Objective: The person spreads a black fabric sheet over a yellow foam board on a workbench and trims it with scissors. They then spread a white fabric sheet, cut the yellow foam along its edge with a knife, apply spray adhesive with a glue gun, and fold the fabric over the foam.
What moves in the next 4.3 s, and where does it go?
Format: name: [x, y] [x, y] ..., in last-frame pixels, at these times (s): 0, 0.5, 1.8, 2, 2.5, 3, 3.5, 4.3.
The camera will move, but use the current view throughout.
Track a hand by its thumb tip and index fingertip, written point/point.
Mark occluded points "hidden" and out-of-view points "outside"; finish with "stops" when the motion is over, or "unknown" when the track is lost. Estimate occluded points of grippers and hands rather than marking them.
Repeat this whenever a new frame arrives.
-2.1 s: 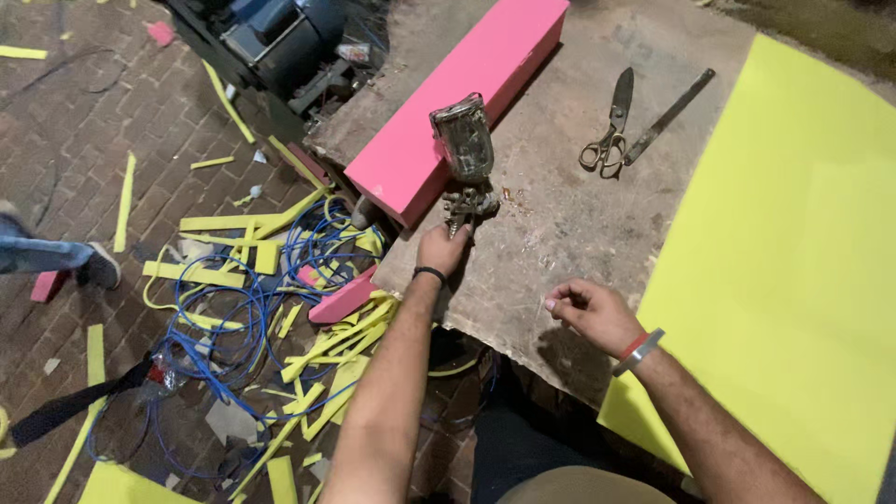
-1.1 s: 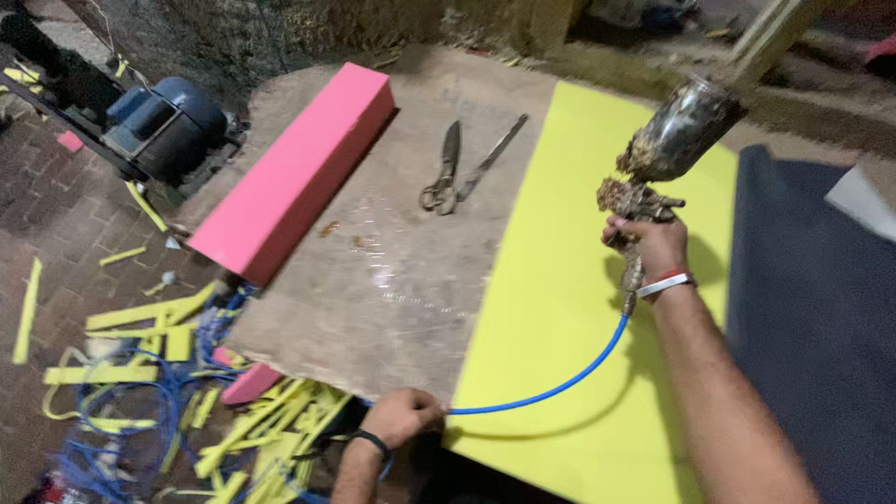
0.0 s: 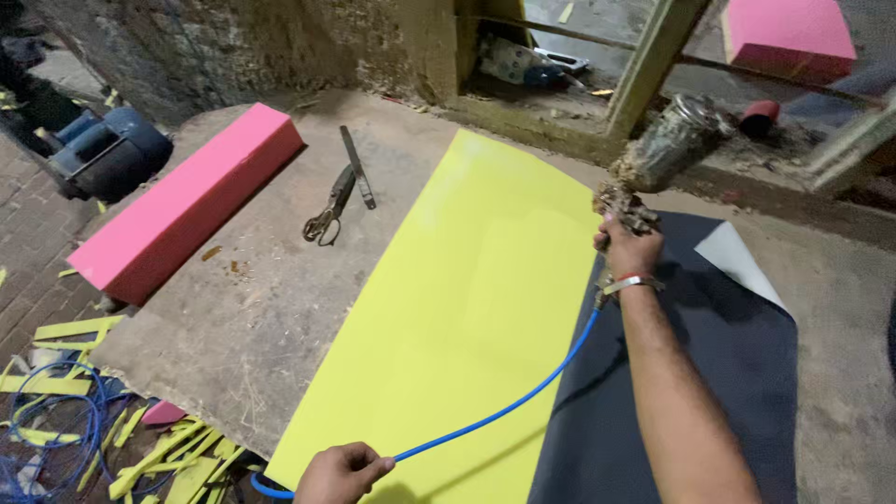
metal spray glue gun: [637, 189] [693, 302] [430, 416] [521, 323] outside [601, 487] [608, 342] [436, 368]
blue air hose: [483, 420] outside outside outside outside outside outside outside
left hand: [391, 462]/[375, 472] outside outside outside outside outside outside outside
right hand: [608, 214]/[610, 222] [665, 320]/[666, 322] [449, 415]/[456, 411] [515, 335]/[526, 332] outside [598, 487]/[605, 488] [588, 352]/[594, 358] [459, 382]/[468, 372]

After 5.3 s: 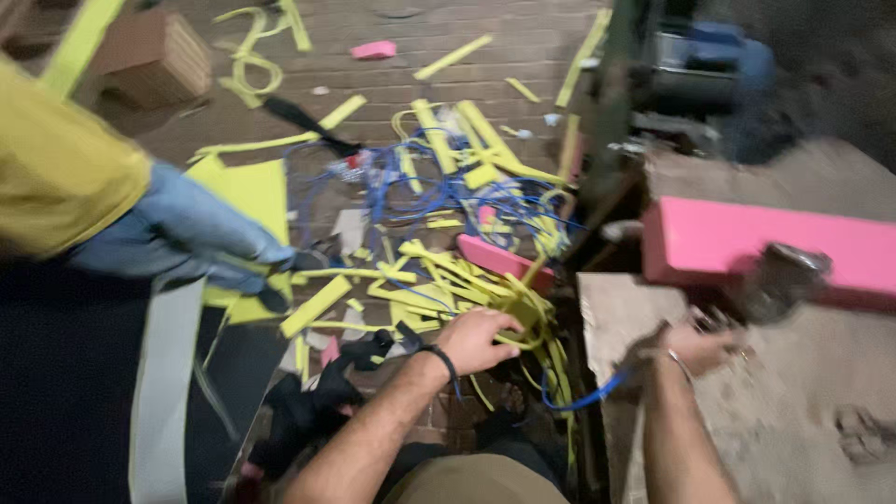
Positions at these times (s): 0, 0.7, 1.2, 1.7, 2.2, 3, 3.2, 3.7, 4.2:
metal spray glue gun: [749, 305] [715, 314] [704, 367] stops
blue air hose: [588, 399] [563, 387] [568, 446] stops
left hand: [515, 356]/[516, 333] [463, 354]/[467, 331] [422, 445]/[431, 417] outside/[476, 500] outside outside outside outside outside
right hand: [694, 303]/[752, 326] [626, 326]/[686, 326] [504, 398]/[515, 388] [552, 493]/[548, 498] outside outside outside outside outside

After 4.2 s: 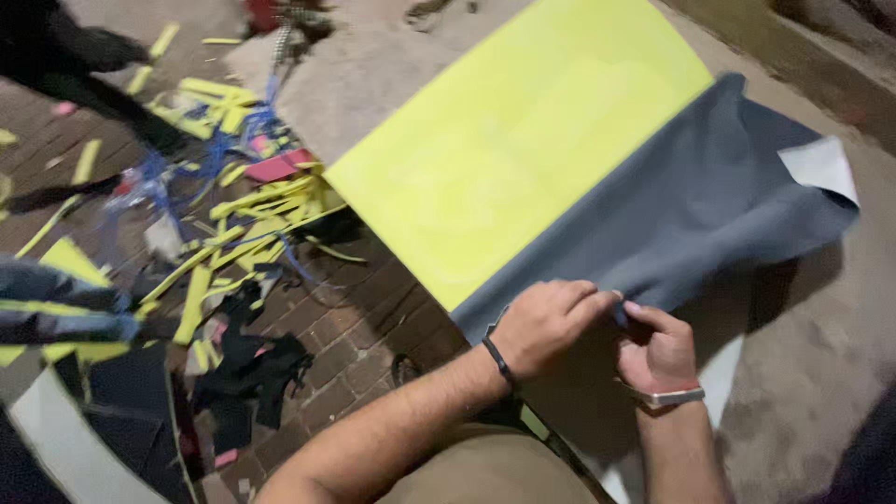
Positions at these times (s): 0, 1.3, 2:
dark gray fabric sheet with white backing: [672, 224] [574, 213] [585, 205]
left hand: [592, 322]/[616, 296] [382, 215]/[379, 216] [438, 240]/[446, 223]
right hand: [640, 303]/[635, 293] [558, 120]/[555, 130] [522, 139]/[530, 164]

